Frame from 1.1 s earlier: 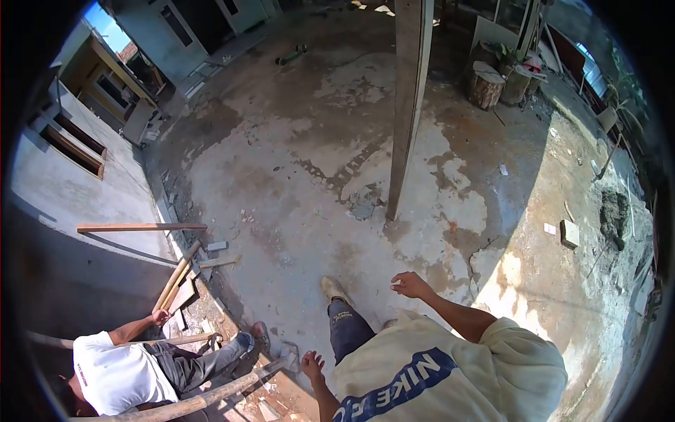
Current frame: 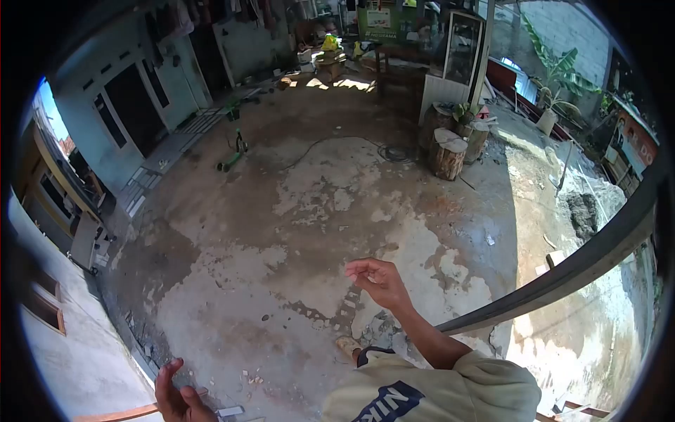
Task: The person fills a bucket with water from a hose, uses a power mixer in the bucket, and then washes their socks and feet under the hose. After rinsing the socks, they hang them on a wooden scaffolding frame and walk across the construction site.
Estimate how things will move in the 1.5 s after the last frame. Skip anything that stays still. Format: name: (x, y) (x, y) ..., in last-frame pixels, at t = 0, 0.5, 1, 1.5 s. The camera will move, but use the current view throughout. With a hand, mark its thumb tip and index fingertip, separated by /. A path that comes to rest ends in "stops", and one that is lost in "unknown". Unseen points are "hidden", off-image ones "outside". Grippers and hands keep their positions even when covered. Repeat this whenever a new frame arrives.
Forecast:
left hand: (182, 383)/(158, 363) (282, 315)/(281, 317) (286, 185)/(285, 186) (348, 161)/(346, 164)
right hand: (354, 276)/(350, 266) (362, 164)/(366, 161) (415, 272)/(418, 273) (427, 199)/(427, 200)

